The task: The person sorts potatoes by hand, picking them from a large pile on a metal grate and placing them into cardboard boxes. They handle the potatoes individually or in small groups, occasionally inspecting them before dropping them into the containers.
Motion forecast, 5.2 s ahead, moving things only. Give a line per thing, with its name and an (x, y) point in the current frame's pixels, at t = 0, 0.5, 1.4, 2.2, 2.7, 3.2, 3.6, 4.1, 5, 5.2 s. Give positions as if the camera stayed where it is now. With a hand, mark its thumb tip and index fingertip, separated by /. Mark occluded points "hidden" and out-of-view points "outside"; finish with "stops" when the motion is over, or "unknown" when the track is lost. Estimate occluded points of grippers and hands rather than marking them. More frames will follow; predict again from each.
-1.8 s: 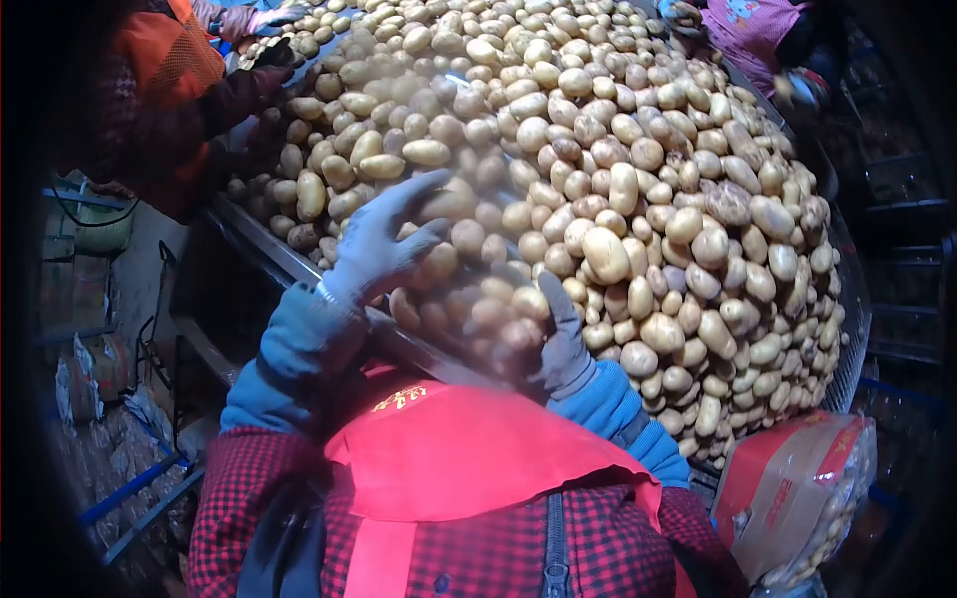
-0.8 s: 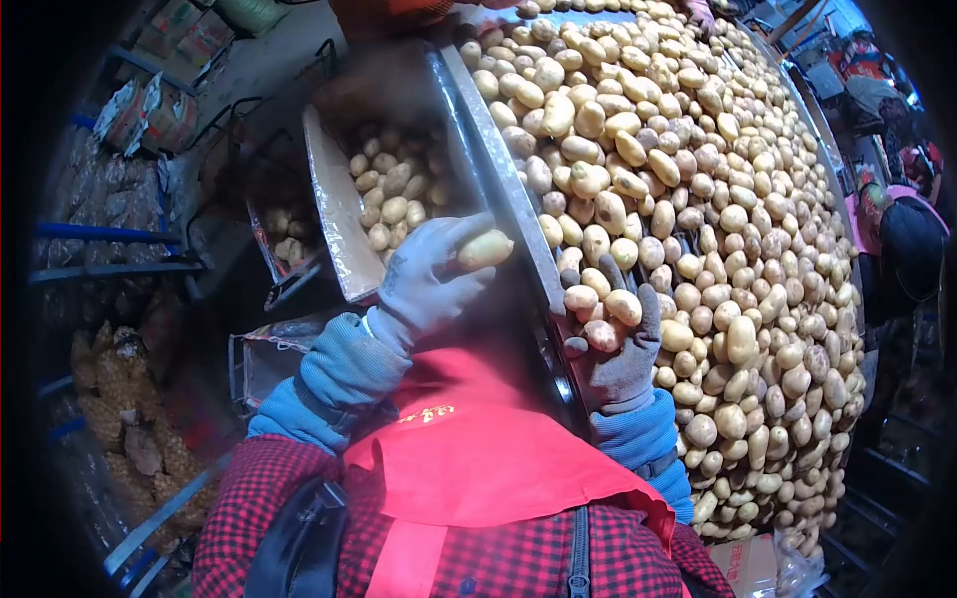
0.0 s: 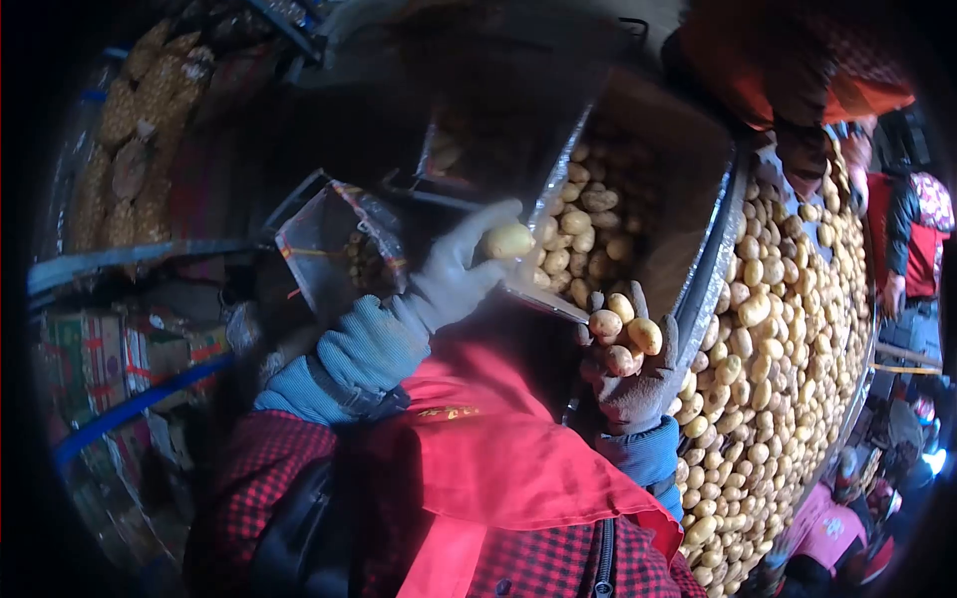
oblong yellow potato: (507, 241) (352, 239) hidden hidden hidden hidden hidden hidden hidden hidden
handful of pinkish and yellow potatoes: (624, 332) (596, 315) (637, 244) hidden hidden hidden hidden hidden hidden hidden
left hand: (509, 263)/(513, 208) (356, 249)/(351, 225) (466, 40)/(444, 10) (411, 166)/(407, 145) (682, 300)/(692, 283) (723, 458)/(749, 468) (742, 434)/(758, 441) (768, 406)/(781, 427) (790, 458)/(795, 464) (799, 433)/(802, 433)
right hand: (677, 320)/(628, 287) (643, 292)/(593, 264) (690, 233)/(641, 202) (673, 86)/(644, 87) (733, 411)/(716, 400) (713, 495)/(715, 473) (725, 487)/(729, 464) (732, 478)/(731, 457) stops

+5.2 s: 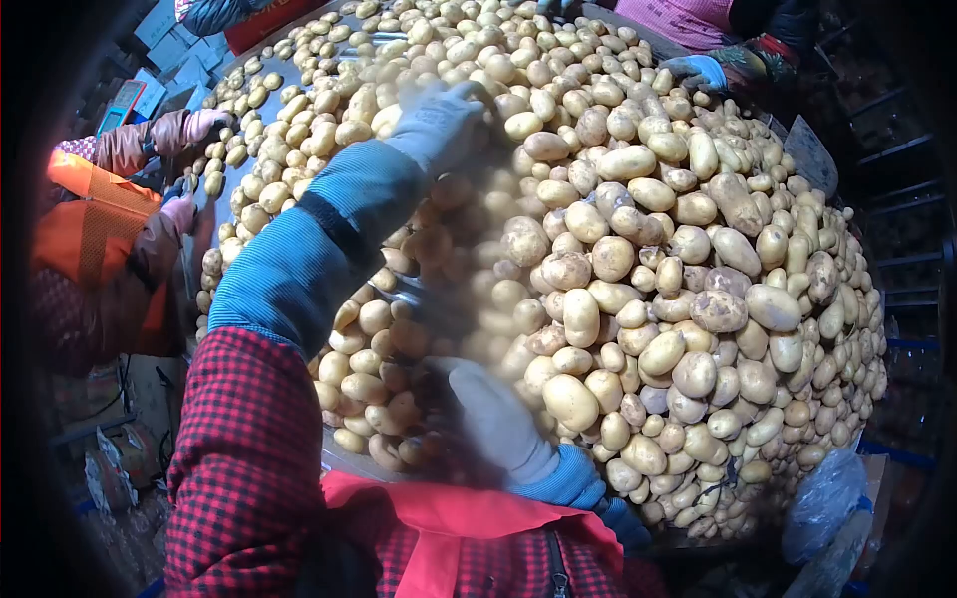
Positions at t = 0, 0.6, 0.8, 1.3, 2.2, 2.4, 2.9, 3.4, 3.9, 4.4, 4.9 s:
left hand: (469, 131)/(472, 120) (487, 168)/(488, 153) (506, 220)/(509, 192) (396, 302)/(396, 266) (379, 245)/(383, 216) (476, 282)/(496, 250) (418, 342)/(432, 307) (435, 317)/(442, 269) (390, 358)/(390, 334) (487, 248)/(500, 220) (374, 181)/(387, 164)
right hand: (446, 392)/(432, 365) (450, 382)/(424, 367) (443, 392)/(428, 361) (452, 377)/(423, 367) (447, 388)/(425, 367) (450, 382)/(427, 365) (437, 414)/(404, 409) (444, 411)/(406, 404) (488, 408)/(434, 390) (476, 386)/(437, 375) (476, 374)/(437, 367)

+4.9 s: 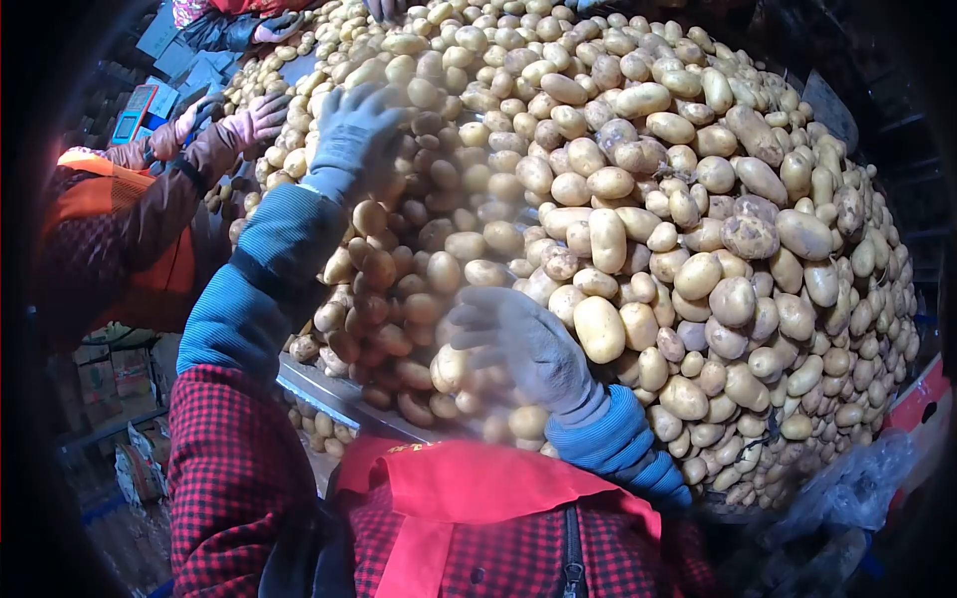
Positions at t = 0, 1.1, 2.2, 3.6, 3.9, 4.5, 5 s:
left hand: (396, 130)/(408, 113) (407, 150)/(427, 135) (456, 143)/(464, 114) (467, 222)/(529, 209) (463, 223)/(527, 210) (461, 223)/(512, 203) (470, 228)/(513, 209)

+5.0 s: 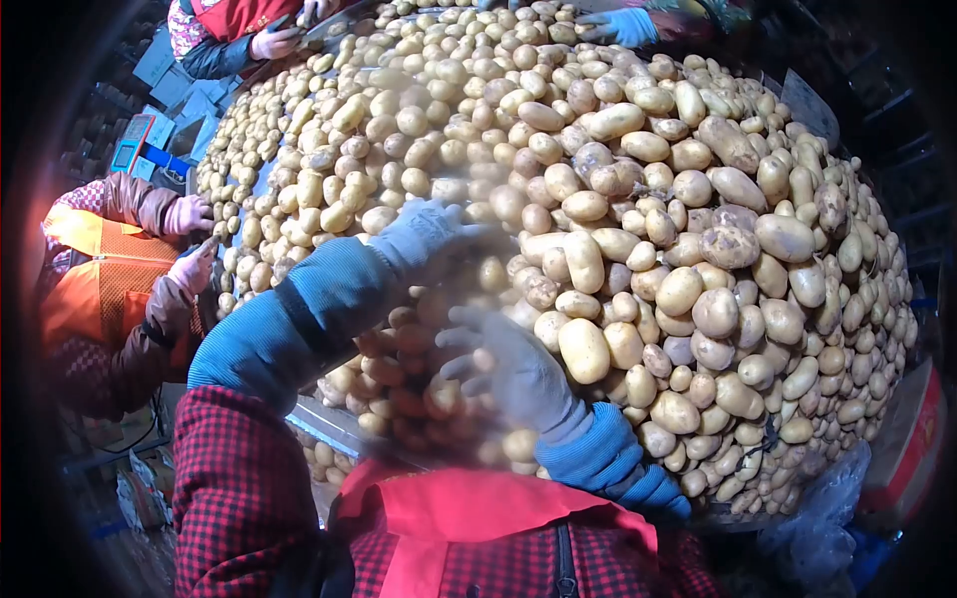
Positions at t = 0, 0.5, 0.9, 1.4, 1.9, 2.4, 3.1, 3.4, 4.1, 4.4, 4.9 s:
handful of small potatoes: (483, 360) (476, 356) (497, 369) (472, 389) (447, 409) (399, 492) (408, 518) (409, 515) (501, 463) (500, 419) (510, 406)
left hand: (456, 259)/(497, 238) (454, 304)/(464, 233) (506, 400)/(494, 315) (495, 373)/(475, 301) (391, 364)/(400, 344) (339, 479)/(344, 454) (372, 594)/(364, 591) (353, 566)/(333, 562) (430, 332)/(432, 274) (471, 302)/(476, 256) (419, 369)/(414, 358)
right hand: (481, 330)/(456, 316) (516, 303)/(467, 295) (496, 337)/(483, 326) (506, 322)/(461, 317) (440, 375)/(421, 353) (377, 479)/(356, 457) (377, 497)/(369, 500) (377, 498)/(367, 491) (483, 476)/(471, 401) (482, 435)/(467, 369) (507, 360)/(463, 366)

